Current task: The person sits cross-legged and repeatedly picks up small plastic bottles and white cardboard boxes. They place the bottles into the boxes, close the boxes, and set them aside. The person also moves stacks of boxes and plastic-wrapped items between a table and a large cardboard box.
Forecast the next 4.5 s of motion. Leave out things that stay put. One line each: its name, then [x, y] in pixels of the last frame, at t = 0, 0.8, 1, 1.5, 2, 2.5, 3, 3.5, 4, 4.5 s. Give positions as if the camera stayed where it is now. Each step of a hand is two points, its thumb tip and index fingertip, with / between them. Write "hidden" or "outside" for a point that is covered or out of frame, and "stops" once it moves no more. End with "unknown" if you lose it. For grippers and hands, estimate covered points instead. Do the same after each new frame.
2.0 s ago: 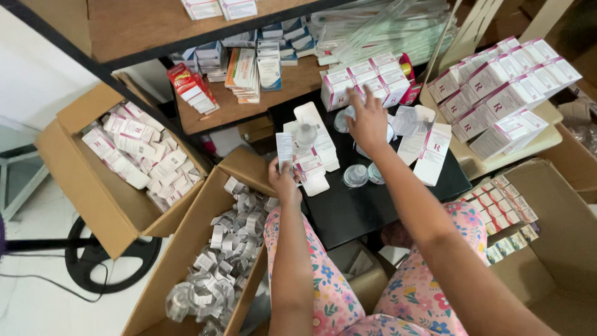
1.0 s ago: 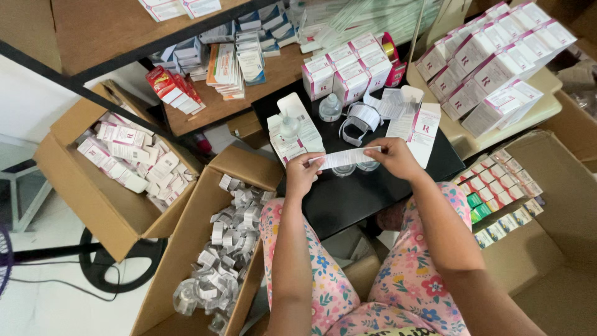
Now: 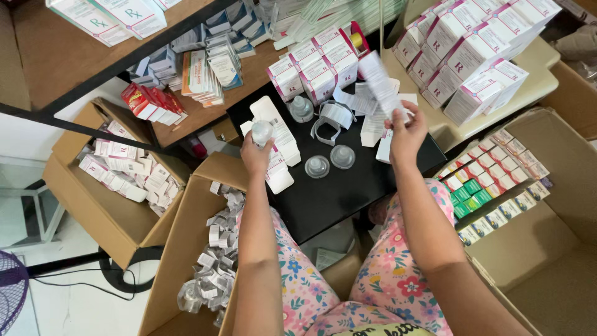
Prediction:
white and magenta Rx carton: [278, 133] [278, 133] [278, 133] [278, 133] [271, 117] [275, 133] stops
small clear plastic bottle: [262, 133] [275, 132] [288, 126] [306, 127] [313, 130] stops
small clear plastic bottle: [317, 167] [317, 167] [317, 167] [317, 167] [317, 167] [317, 167] [323, 176] [325, 176] [330, 174] [331, 172]
white printed paper strip: [381, 84] [384, 81] [387, 90] [357, 97] [353, 105] [353, 114] [325, 159] [338, 171] [342, 176] hidden
left hand: [273, 140]/[254, 130] [286, 141]/[271, 128] [299, 137]/[285, 122] [310, 139]/[298, 121] [295, 142]/[279, 122] [331, 181]/[314, 155] [326, 192]/[312, 177] [329, 192]/[313, 158] [332, 189]/[319, 163] [336, 183]/[316, 165]
right hand: [395, 110]/[400, 104] [387, 110]/[396, 105] [392, 111]/[398, 107] [378, 113]/[380, 111] [367, 128]/[370, 118] [373, 129]/[372, 123] [350, 162]/[353, 155] [345, 174]/[345, 170] [345, 181]/[342, 169] [333, 192]/[339, 163]

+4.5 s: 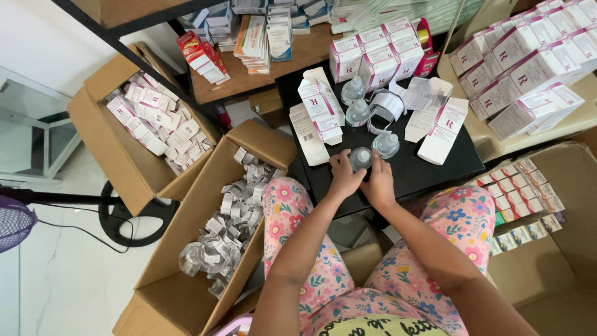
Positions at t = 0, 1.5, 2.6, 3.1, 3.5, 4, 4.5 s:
white and magenta Rx carton: [322, 105] [310, 95] [362, 134] [359, 144] [358, 144] [512, 98] [371, 160]
small clear plastic bottle: [361, 159] [389, 143] stops
small clear plastic bottle: [385, 144] [403, 123] stops
left hand: [364, 170]/[347, 149] [306, 107]/[284, 89] [364, 160]/[344, 127] [365, 163]/[351, 130] [364, 160]/[338, 125] [381, 172]/[346, 152] [372, 178]/[377, 174]
right hand: [361, 178]/[375, 150] [399, 147]/[420, 111] [375, 152]/[389, 136] [373, 147]/[374, 135] [366, 157]/[362, 144] [517, 116]/[502, 92] [381, 150]/[363, 147]

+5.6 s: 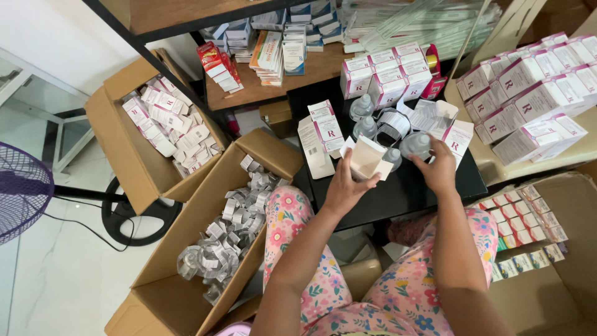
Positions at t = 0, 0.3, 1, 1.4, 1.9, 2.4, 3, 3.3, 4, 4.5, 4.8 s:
white and magenta Rx carton: [367, 161] [366, 161] [365, 167] [359, 176] [361, 172] [365, 174] [369, 176] [374, 170] [366, 171] stops
small clear plastic bottle: [415, 146] [411, 149] [368, 172] [359, 173] [355, 172] [361, 174] [367, 177] hidden hidden hidden hidden
left hand: [371, 182]/[379, 173] [366, 179]/[382, 173] [368, 185]/[376, 179] [365, 189]/[355, 169] [360, 189]/[342, 148] [362, 191]/[348, 150] [367, 192]/[356, 156] [371, 184]/[363, 165] [373, 190]/[356, 162] [368, 188]/[354, 157] [371, 186]/[355, 156]
right hand: [411, 156]/[428, 136] [416, 161]/[419, 156] [381, 183]/[364, 160] [373, 182]/[356, 159] [371, 182]/[354, 158] [379, 179]/[354, 162] [380, 181]/[359, 164] [395, 157]/[399, 147] [365, 178]/[366, 169] [359, 186]/[362, 171] [379, 166]/[384, 150]

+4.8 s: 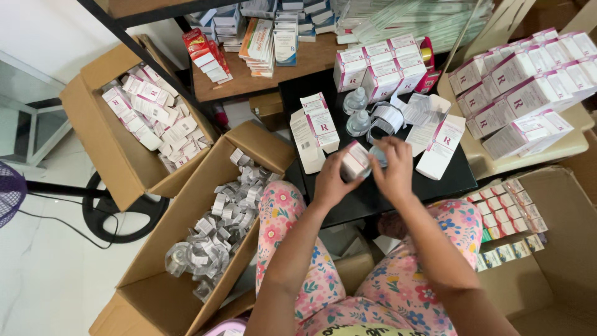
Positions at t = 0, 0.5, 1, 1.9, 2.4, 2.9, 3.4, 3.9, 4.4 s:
white and magenta Rx carton: [355, 161] [311, 141] [321, 97] [354, 76] [356, 83] stops
small clear plastic bottle: [358, 123] [358, 123] [358, 123] [358, 123] [358, 123] [358, 123] [358, 142] [361, 152] [358, 153]
small clear plastic bottle: [354, 101] [352, 105] [357, 117] stops
white printed paper strip: hidden hidden hidden [429, 104] [412, 132] [406, 126] [399, 129] [392, 131] [385, 153]
left hand: [363, 177]/[347, 146] [326, 149]/[291, 132] [342, 110]/[304, 91] [360, 87]/[338, 81] [310, 120]/[287, 107] [345, 145]/[338, 128] [355, 157]/[356, 129] [378, 151]/[368, 115] [382, 151]/[374, 143]
right hand: [371, 156]/[376, 141] [356, 96]/[353, 89] [370, 119]/[374, 98] [402, 130]/[406, 120] [420, 124]/[424, 115] [400, 133]/[398, 128] [392, 144]/[391, 141] [406, 136]/[407, 133] [389, 159]/[388, 143]

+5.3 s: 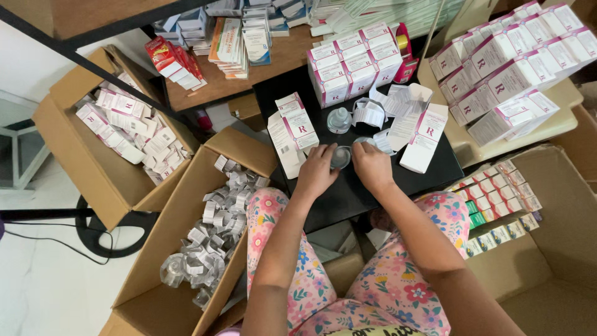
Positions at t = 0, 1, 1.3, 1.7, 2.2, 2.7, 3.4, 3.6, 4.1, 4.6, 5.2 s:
white and magenta Rx carton: [293, 133] [293, 133] [293, 133] [295, 125] [297, 133] [319, 170] [338, 143] [348, 163] [347, 185] [342, 189] [342, 181]
left hand: [337, 170]/[334, 145] [347, 168]/[331, 150] [337, 164]/[321, 146] [311, 137]/[274, 122] [288, 146]/[266, 132] [310, 167]/[313, 142] [340, 154]/[311, 112] [349, 164]/[341, 135] [355, 178]/[345, 141] [350, 174]/[333, 141] [333, 157]/[330, 128]
right hand: [354, 152]/[358, 153] [343, 170]/[353, 143] [340, 172]/[356, 143] [348, 173]/[369, 145] [351, 169]/[355, 152] [342, 192]/[321, 157] [354, 161]/[371, 118] [359, 160]/[358, 138] [367, 150]/[368, 139] [358, 164]/[352, 156] [357, 150]/[352, 138]

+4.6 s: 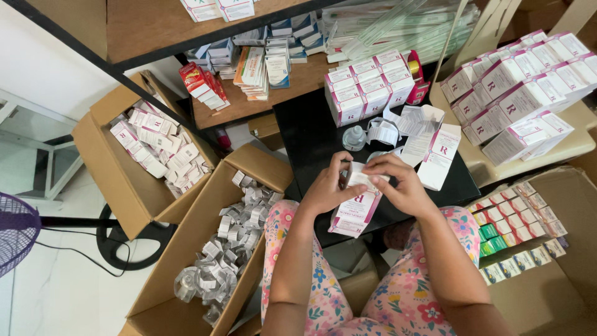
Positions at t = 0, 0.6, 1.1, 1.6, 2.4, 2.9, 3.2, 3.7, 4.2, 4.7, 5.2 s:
white and magenta Rx carton: [357, 202] [357, 195] [347, 151] [322, 138] [319, 148] [320, 146] [320, 147] [318, 146] [316, 151] [316, 152] [324, 150]
small clear plastic bottle: [356, 171] [356, 171] [356, 171] [356, 171] [350, 174] [353, 177] [367, 163] [327, 144] [332, 142] [334, 145] [339, 150]
left hand: [365, 188]/[349, 157] [349, 172]/[346, 145] [364, 170]/[337, 137] [337, 150]/[306, 135] [339, 166]/[319, 153] [333, 163]/[335, 149] [333, 164]/[338, 150] [328, 160]/[312, 152] [332, 161]/[321, 155] [337, 169]/[320, 161] [341, 169]/[322, 152]
right hand: [372, 179]/[367, 172] [372, 167]/[366, 156] [391, 146]/[373, 144] [408, 142]/[409, 130] [340, 187]/[362, 157] [344, 188]/[360, 166] [353, 174]/[374, 154] [318, 162]/[324, 134] [314, 159]/[338, 138] [322, 163]/[331, 135] [331, 163]/[338, 146]

